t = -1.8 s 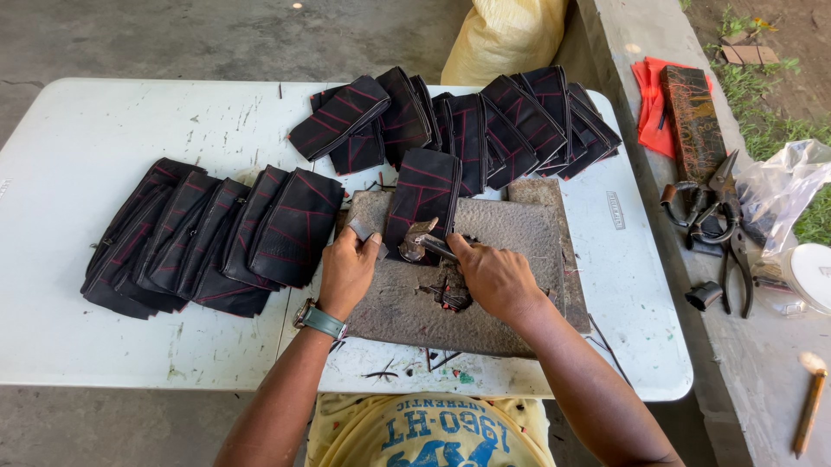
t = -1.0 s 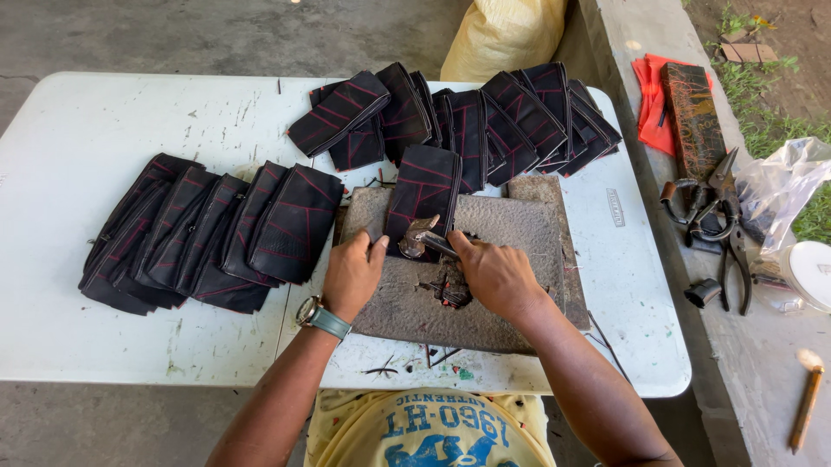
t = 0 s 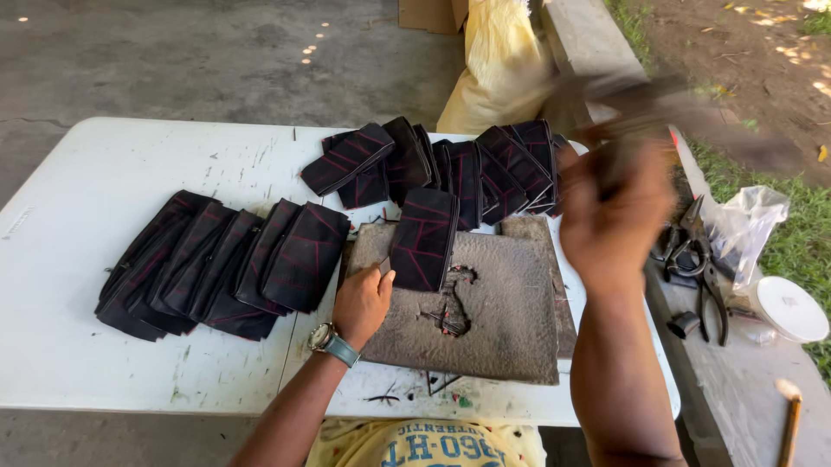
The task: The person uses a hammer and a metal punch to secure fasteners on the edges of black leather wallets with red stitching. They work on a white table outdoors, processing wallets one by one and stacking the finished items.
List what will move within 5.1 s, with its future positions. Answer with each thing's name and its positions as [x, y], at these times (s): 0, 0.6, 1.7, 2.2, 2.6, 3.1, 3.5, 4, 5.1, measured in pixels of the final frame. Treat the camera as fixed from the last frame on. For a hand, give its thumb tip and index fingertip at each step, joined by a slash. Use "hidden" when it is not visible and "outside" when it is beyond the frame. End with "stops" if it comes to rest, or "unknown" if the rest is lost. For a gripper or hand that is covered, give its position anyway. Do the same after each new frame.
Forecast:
metal claw hammer: [636, 136] [538, 285] [537, 295] stops
flat metal punch: [383, 266] [381, 266] [386, 286] [396, 290] [397, 260] [392, 255] [394, 258] [396, 259] hidden
black wallet with red stitching: [423, 240] [423, 240] [453, 203] [444, 212] [407, 285] [395, 301] [391, 305] [389, 307] [429, 246]
left hand: [392, 273]/[380, 279] [389, 273]/[378, 275] [392, 284]/[400, 279] [410, 289]/[414, 293] [414, 271]/[411, 257] [409, 262]/[394, 278] [410, 265]/[394, 280] [412, 268]/[399, 281] [390, 299]/[393, 294]
right hand: [569, 167]/[586, 171] [520, 288]/[516, 260] [469, 230]/[487, 216] [468, 234]/[479, 217] [438, 281]/[410, 300] [431, 282]/[430, 257] [426, 282]/[429, 259] [429, 283]/[436, 269] [530, 459]/[507, 411]

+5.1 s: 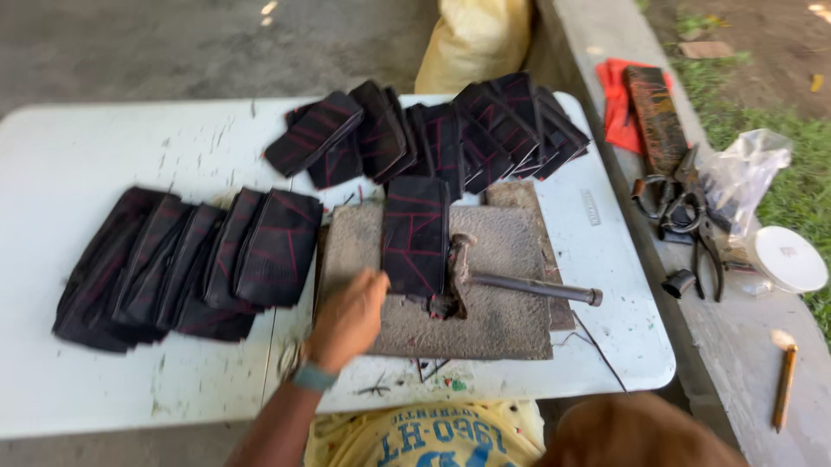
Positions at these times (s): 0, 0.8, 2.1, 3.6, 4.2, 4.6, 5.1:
flat metal punch: hidden [367, 257] [386, 281] [355, 251] stops
black wallet with red stitching: [415, 237] [407, 333] [408, 352] [410, 222] stops
left hand: [378, 297]/[381, 291] [393, 272]/[378, 249] [411, 285]/[409, 268] [363, 251]/[361, 250] [368, 253]/[364, 254] [366, 253]/[362, 254] [373, 255]/[361, 268]
right hand: outside/[501, 433] [465, 273]/[445, 240] [439, 281]/[427, 258] [411, 282]/[403, 266] [412, 281]/[405, 265] [412, 282]/[404, 266] [417, 280]/[413, 258]

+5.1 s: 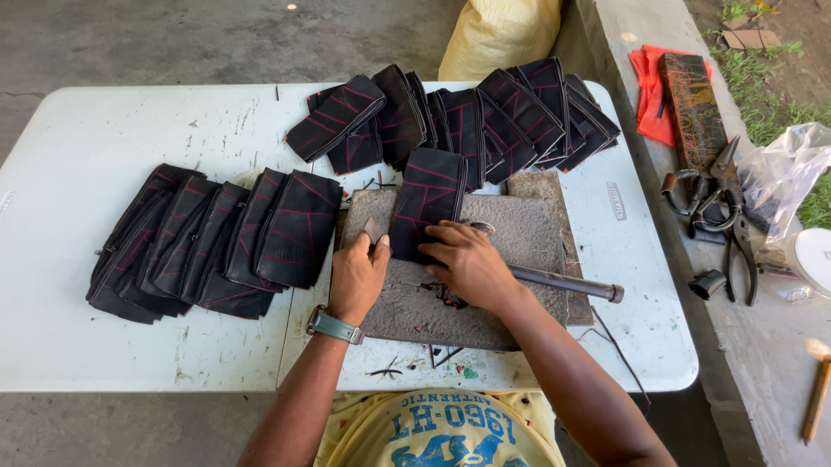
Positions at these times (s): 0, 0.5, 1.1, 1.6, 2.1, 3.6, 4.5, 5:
metal claw hammer: [532, 275] [524, 274] [584, 186] [436, 233] [431, 226] [507, 281] stops
flat metal punch: [373, 233] [371, 240] [384, 241] hidden hidden [340, 262] [324, 290] [309, 299]
black wallet with red stitching: [427, 205] [424, 209] [424, 209] [424, 209] [424, 209] [440, 252] [398, 236] [303, 252]
left hand: [386, 238]/[374, 251] [384, 241]/[373, 251] [395, 245]/[380, 262] [393, 248]/[378, 266] [390, 248]/[379, 262] [340, 258]/[348, 265] [350, 302]/[337, 310] [312, 308]/[294, 310]
right hand: [430, 265]/[426, 242] [519, 284]/[525, 265] [542, 210]/[568, 203] [457, 225]/[451, 211] [457, 213]/[454, 207] [476, 223]/[484, 215] [456, 217]/[462, 186] [362, 272]/[361, 217]

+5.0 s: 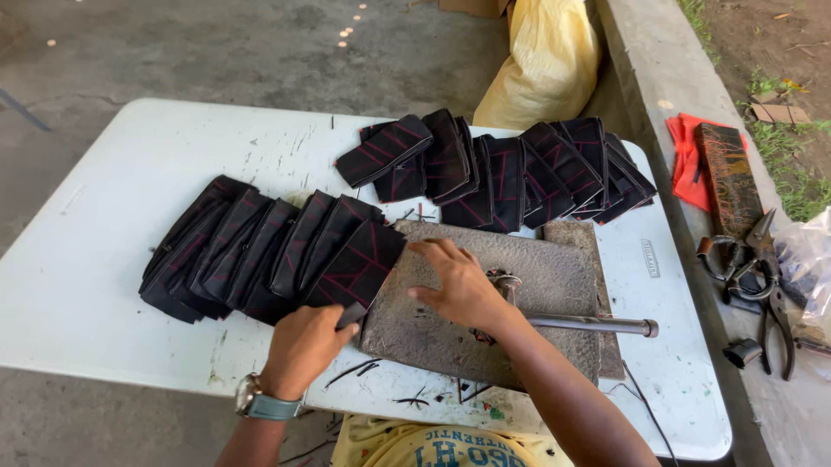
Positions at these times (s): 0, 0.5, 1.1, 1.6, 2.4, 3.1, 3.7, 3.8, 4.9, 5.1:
metal claw hammer: [561, 322] [561, 322] [561, 322] [561, 322] [547, 312] [605, 328] stops
flat metal punch: [351, 315] hidden hidden hidden [457, 229] [376, 289] [379, 296] [369, 294] [367, 286] [368, 280]
black wallet with red stitching: [356, 270] [308, 267] [314, 258] stops
black wallet with red stitching: hidden hidden hidden hidden [504, 224] [440, 260] [447, 279] [453, 269] [477, 254] [476, 249]
bunch of black wallets: [428, 158] [428, 158] [419, 162] [464, 152] [573, 194] stops
left hand: [353, 325]/[335, 324] [248, 276]/[262, 271] [364, 147]/[360, 137] [419, 143]/[420, 141] [472, 245]/[452, 222] [402, 296]/[392, 282] [387, 303]/[397, 289] [380, 305]/[384, 292] [373, 287]/[377, 281] [374, 283]/[378, 277]
right hand: [408, 295]/[413, 242] [323, 297]/[321, 249] [444, 181]/[478, 161] [471, 171]/[490, 131] [583, 321]/[577, 301] [439, 432]/[429, 404] [465, 337]/[450, 257] [482, 320]/[469, 239] [453, 289]/[433, 265] [453, 290]/[433, 262]

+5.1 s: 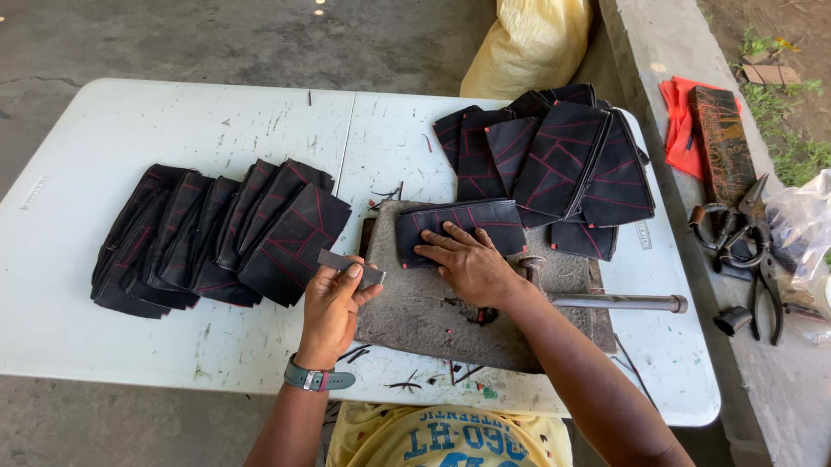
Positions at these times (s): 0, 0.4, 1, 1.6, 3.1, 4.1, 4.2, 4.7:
metal claw hammer: [590, 300] [590, 300] [572, 309] [476, 262] [489, 184] [539, 270] [511, 264] [475, 258]
flat metal punch: [351, 267] [390, 232] [409, 241] [385, 248] [398, 253] [389, 256] [391, 244] [376, 237]
left hand: [356, 270]/[361, 264] [398, 241]/[388, 238] [418, 248]/[410, 245] [394, 253]/[389, 250] [404, 260]/[387, 266] [393, 265]/[388, 259] [399, 260]/[392, 254] [392, 244]/[385, 248]
right hand: [439, 275]/[418, 247] [439, 289]/[424, 247] [565, 313]/[563, 294] [438, 263]/[447, 237] [466, 210]/[471, 193] [501, 263]/[512, 241] [477, 262]/[481, 228] [460, 250]/[443, 225]

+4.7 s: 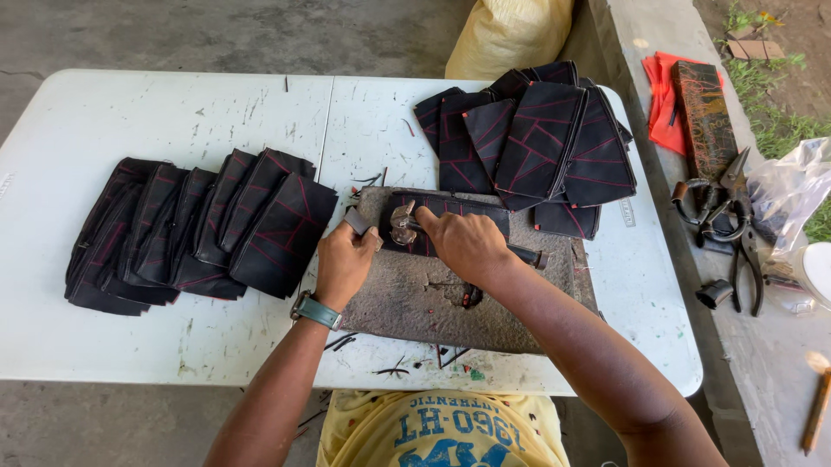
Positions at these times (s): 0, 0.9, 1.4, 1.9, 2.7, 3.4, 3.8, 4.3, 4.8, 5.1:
metal claw hammer: [454, 237] [441, 179] [456, 234] [545, 311] stops
flat metal punch: [358, 222] [378, 231] [377, 232] [376, 234] [416, 330] [367, 327] [361, 239] [376, 228] [375, 238] [374, 237]
black wallet with red stitching: [444, 224] [444, 224] [444, 224] [444, 224] [494, 215] [421, 220] [419, 205] stops
left hand: [375, 228]/[368, 233] [389, 237]/[375, 249] [385, 238]/[374, 248] [384, 241]/[371, 249] [425, 340]/[418, 341] [372, 312]/[375, 315] [372, 240]/[375, 241] [387, 237]/[374, 236] [386, 245]/[383, 242] [388, 246]/[384, 244]
right hand: [444, 232]/[426, 207] [435, 197]/[424, 178] [450, 212]/[429, 188] [470, 262]/[469, 215] [504, 249]/[513, 254] [431, 237]/[442, 182] [427, 258]/[409, 244] [423, 261]/[402, 246] [427, 257]/[399, 242] [496, 281]/[489, 248]

